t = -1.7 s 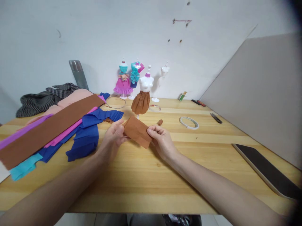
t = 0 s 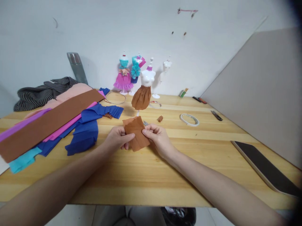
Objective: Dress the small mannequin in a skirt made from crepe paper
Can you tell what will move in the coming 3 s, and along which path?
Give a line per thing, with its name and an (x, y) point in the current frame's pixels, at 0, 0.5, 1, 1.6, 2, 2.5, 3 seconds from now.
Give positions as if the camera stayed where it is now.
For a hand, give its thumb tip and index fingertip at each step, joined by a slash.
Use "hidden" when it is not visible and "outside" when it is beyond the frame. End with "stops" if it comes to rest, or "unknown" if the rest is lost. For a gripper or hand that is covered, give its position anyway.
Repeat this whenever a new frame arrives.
left hand: (138, 136)/(132, 141) (139, 138)/(136, 138) (138, 139)/(137, 141) (138, 136)/(132, 135) (137, 133)/(133, 130) (134, 130)/(134, 130) (129, 124)/(131, 123)
right hand: (142, 130)/(145, 133) (141, 131)/(144, 134) (141, 132)/(140, 132) (147, 126)/(147, 127) (146, 126)/(146, 127) (145, 128)/(145, 127) (147, 125)/(147, 126)

